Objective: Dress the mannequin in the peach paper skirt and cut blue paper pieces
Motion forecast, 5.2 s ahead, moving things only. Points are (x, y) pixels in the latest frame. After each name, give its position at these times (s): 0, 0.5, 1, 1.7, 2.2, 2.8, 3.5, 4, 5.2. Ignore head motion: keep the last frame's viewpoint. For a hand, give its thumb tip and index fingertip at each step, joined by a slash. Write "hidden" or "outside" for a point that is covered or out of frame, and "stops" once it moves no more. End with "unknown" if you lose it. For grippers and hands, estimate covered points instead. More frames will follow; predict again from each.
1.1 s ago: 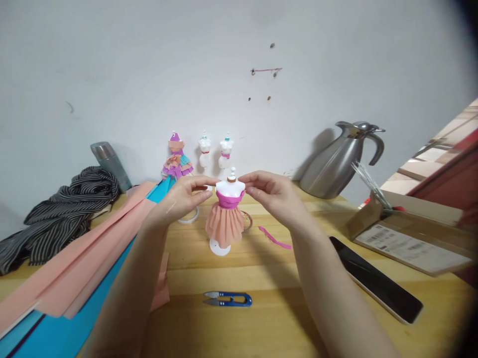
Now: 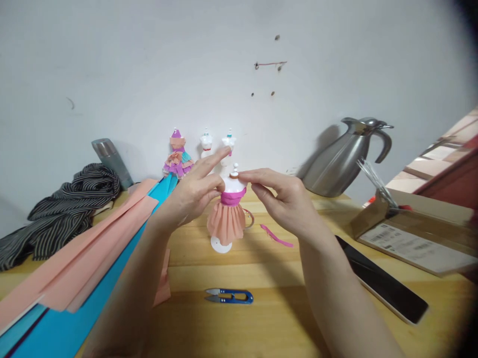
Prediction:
left hand: (222, 191)/(228, 198) (220, 191)/(226, 200) (219, 190)/(221, 197) (219, 187)/(221, 193) (218, 186)/(221, 191) (218, 190)/(223, 195) (217, 188)/(220, 193) (216, 189)/(223, 191) (207, 183)/(226, 175)
right hand: (255, 184)/(235, 180) (253, 186)/(233, 180) (252, 188)/(238, 185) (246, 187)/(242, 194) (247, 189)/(243, 194) (246, 191)/(239, 197) (245, 188)/(242, 197) (245, 189)/(237, 195) (243, 188)/(233, 185)

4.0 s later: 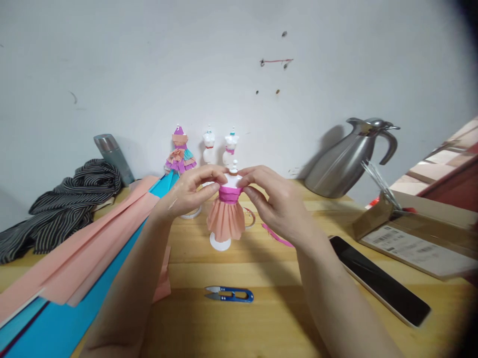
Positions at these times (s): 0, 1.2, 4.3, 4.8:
white mini mannequin with peach skirt and magenta top: (227, 206) (223, 208) (234, 174) (218, 192)
left hand: (218, 186)/(225, 188) (209, 180)/(228, 172) (165, 167)/(160, 183) (176, 218)/(161, 230)
right hand: (248, 186)/(240, 192) (246, 186)/(236, 183) (226, 202)/(220, 188) (215, 220)/(208, 213)

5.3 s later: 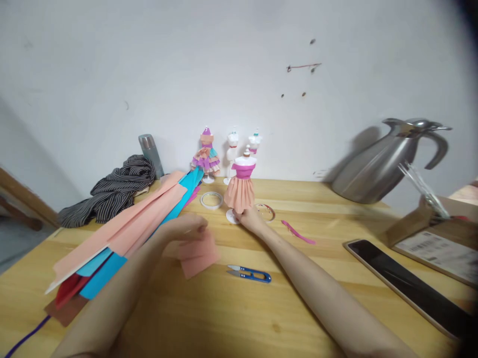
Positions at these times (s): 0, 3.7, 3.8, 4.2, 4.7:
large blue crepe paper sheet: (153, 233) (163, 267) (181, 268) (241, 270) (188, 278)
small peach paper piece: (198, 253) (209, 227) stops
left hand: (201, 235)/(198, 236) (227, 271)/(230, 276) unknown
right hand: (237, 208)/(233, 207) (248, 236)/(244, 233) (252, 237)/(246, 235) (275, 269)/(254, 253) (279, 276)/(260, 266)

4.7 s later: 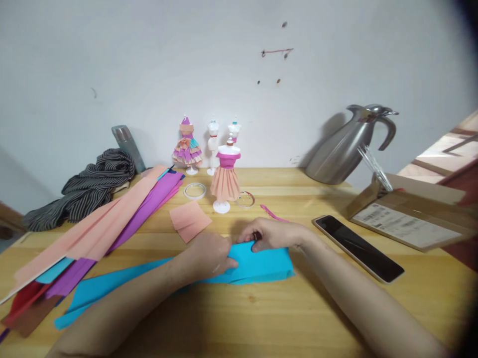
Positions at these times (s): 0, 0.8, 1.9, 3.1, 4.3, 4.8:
large blue crepe paper sheet: (168, 268) (190, 257) (172, 256) (187, 278) (179, 257) (175, 255)
left hand: (234, 261)/(223, 255) (222, 241)/(217, 231) (232, 254)/(232, 240) (232, 245)/(222, 240) (237, 280)/(231, 265) (230, 258)/(226, 262)
right hand: (254, 256)/(238, 249) (258, 227)/(260, 223) (264, 238)/(274, 236) (258, 233)/(269, 231) (257, 235)/(270, 232) (251, 221)/(261, 227)

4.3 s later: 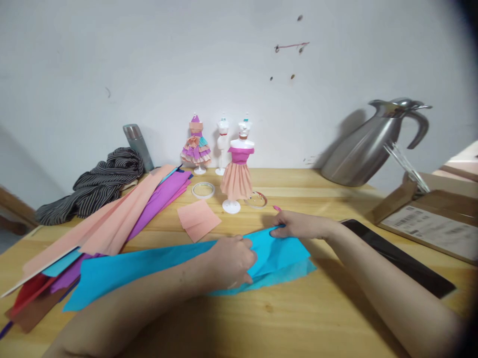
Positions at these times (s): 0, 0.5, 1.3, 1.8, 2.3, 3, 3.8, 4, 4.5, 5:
large blue crepe paper sheet: (187, 256) (183, 253) (197, 265) (197, 269) (200, 273) (183, 254) (193, 268) (193, 268) (195, 265) (195, 260)
left hand: (250, 285)/(243, 268) (242, 259)/(238, 263) (230, 226)/(228, 233) (241, 247)/(235, 242) (235, 245)/(235, 246) (242, 260)/(239, 253) (238, 242)/(235, 243) (236, 243)/(232, 241) (237, 241)/(228, 239) (236, 234)/(224, 233)
right hand: (271, 236)/(287, 232) (265, 219)/(276, 227) (270, 200)/(257, 213) (274, 227)/(258, 218) (288, 241)/(258, 218) (279, 239)/(258, 227) (278, 226)/(259, 213) (278, 225)/(262, 214) (279, 225)/(262, 211) (279, 227)/(256, 203)

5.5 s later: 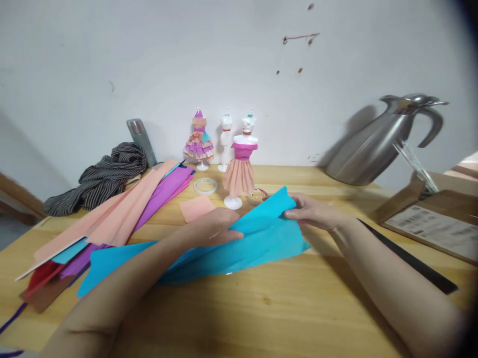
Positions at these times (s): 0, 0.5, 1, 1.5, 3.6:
large blue crepe paper sheet: (203, 259) (210, 248) (203, 251) (190, 256) (188, 254)
left hand: (241, 237)/(236, 234) (240, 231)/(236, 225) (239, 217)/(236, 210) (248, 252)/(248, 240) (242, 257)/(241, 257)
right hand: (284, 214)/(263, 204) (285, 226)/(267, 215) (282, 232)/(262, 213) (283, 235)/(269, 232) (284, 218)/(275, 217)

